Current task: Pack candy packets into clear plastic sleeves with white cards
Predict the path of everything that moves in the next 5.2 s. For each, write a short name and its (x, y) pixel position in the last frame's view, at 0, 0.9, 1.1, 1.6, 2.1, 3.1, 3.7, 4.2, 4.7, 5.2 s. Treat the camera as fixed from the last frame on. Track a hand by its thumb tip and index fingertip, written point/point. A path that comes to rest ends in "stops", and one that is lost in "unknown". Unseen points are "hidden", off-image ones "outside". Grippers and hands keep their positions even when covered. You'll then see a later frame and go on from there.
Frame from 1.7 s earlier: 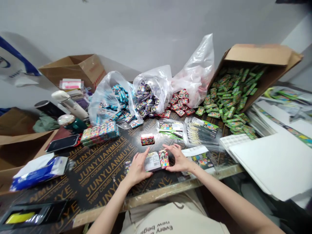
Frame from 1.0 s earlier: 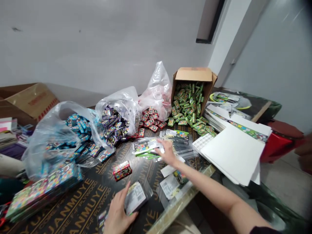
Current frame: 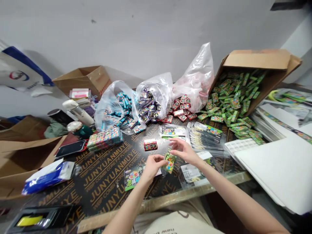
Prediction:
clear sleeve with printed card: (140, 175) (146, 172) (147, 169) (155, 168) (160, 178) (167, 176) (169, 174) (172, 174) (164, 180) (166, 178)
green candy packet: (170, 161) (163, 166) (163, 160) (153, 147) hidden hidden hidden hidden hidden hidden
left hand: (169, 161)/(167, 161) (151, 182)/(148, 156) (152, 179)/(148, 152) (154, 160)/(150, 150) (153, 156)/(156, 155) (160, 159)/(162, 159) (160, 157)/(163, 158) (160, 158)/(165, 154) (159, 161)/(160, 162) (161, 160)/(164, 156)
right hand: (171, 154)/(169, 141) (168, 177)/(164, 150) (168, 170)/(161, 146) (165, 144)/(165, 137) (166, 151)/(167, 142) (169, 158)/(166, 156) (195, 157)/(193, 156) (198, 150)/(197, 151) (162, 158)/(165, 158) (163, 153)/(160, 148)

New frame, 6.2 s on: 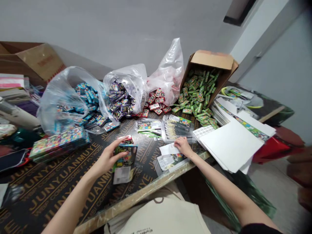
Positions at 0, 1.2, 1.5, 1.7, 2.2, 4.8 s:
clear sleeve with printed card: (125, 164) (120, 182) (121, 182) (124, 180) (53, 144) (50, 145)
clear sleeve with printed card: (172, 160) (172, 160) (172, 160) (172, 160) hidden (116, 180)
left hand: (127, 152)/(129, 139) (119, 165)/(119, 165) (122, 163)/(119, 161) (130, 177)/(129, 168) (60, 147)/(61, 135) (100, 179)/(111, 170)
right hand: (175, 144)/(175, 146) (117, 163)/(121, 159) (118, 163)/(121, 159) (117, 157)/(118, 151) (130, 150)/(129, 142) (114, 162)/(115, 151)

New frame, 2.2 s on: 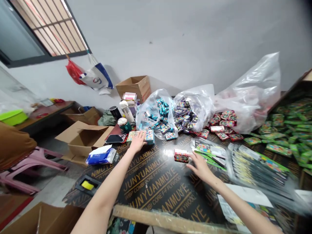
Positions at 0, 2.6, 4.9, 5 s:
clear sleeve with printed card: hidden (175, 190) (192, 209) (191, 206)
left hand: (144, 139)/(146, 131) (176, 180)/(181, 176) (198, 182)/(201, 182) (198, 189)/(200, 186)
right hand: (188, 165)/(187, 156) (184, 171)/(184, 161) unknown

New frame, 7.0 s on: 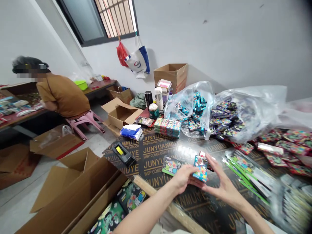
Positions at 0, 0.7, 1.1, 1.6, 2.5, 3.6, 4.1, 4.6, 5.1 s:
clear sleeve with printed card: (178, 169) (181, 172) (185, 165) (195, 171) (205, 159) (194, 185) (197, 185) (188, 174) (189, 173)
blue candy packet: (200, 168) (216, 176) (218, 176) (218, 184) hidden hidden hidden hidden hidden
purple candy packet: hidden hidden hidden hidden hidden (214, 166) (229, 176) (227, 183) (226, 184)
left hand: (200, 170)/(205, 175) (195, 189)/(196, 165) (190, 177)/(196, 154) (198, 185)/(202, 156) (210, 177)/(213, 157) (208, 163)/(202, 157) (206, 200)/(206, 173) (186, 182)/(197, 178) (186, 182)/(194, 165)
right hand: (204, 181)/(205, 157) (218, 185)/(226, 164) (221, 186)/(229, 165) (220, 196)/(226, 166) (218, 131)/(213, 125) (223, 168)/(224, 157) (224, 183)/(231, 165) (228, 193)/(230, 173) (227, 198)/(234, 175)

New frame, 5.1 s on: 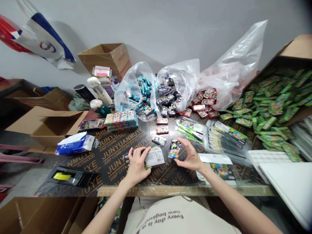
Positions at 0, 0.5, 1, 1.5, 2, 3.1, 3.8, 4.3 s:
clear sleeve with printed card: (146, 158) (149, 155) (151, 163) (149, 164) (152, 160) hidden (152, 164) (153, 162)
purple candy packet: (175, 150) (166, 151) hidden hidden hidden hidden hidden hidden
red candy packet: (162, 130) (162, 130) (162, 129) (170, 153) (172, 158) hidden hidden hidden
left hand: (148, 166)/(150, 148) (150, 165)/(151, 145) (156, 164)/(154, 147) (167, 155)/(167, 149) (157, 169)/(159, 146) unknown
right hand: (178, 160)/(177, 140) (170, 162)/(171, 141) (167, 134)/(164, 123) (174, 162)/(170, 142) (175, 168)/(169, 146) (231, 110)/(229, 110) (177, 166)/(175, 145) (179, 162)/(177, 145)

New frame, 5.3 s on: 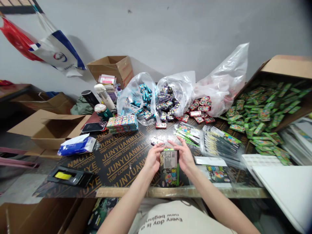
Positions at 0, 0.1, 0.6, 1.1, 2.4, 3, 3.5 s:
clear sleeve with printed card: (170, 167) (170, 168) (171, 168) (178, 166) (177, 167) (174, 170) (173, 164)
left hand: (165, 149)/(164, 145) (165, 149)/(164, 145) (168, 150)/(167, 150) (172, 152)/(174, 152) (170, 154)/(178, 152) (170, 155)/(170, 157) (167, 152)/(169, 145)
right hand: (175, 146)/(177, 137) (174, 147)/(174, 141) (175, 147)/(174, 148) (180, 150)/(179, 150) (214, 158)/(213, 160) (172, 151)/(175, 153) (205, 147)/(203, 146)

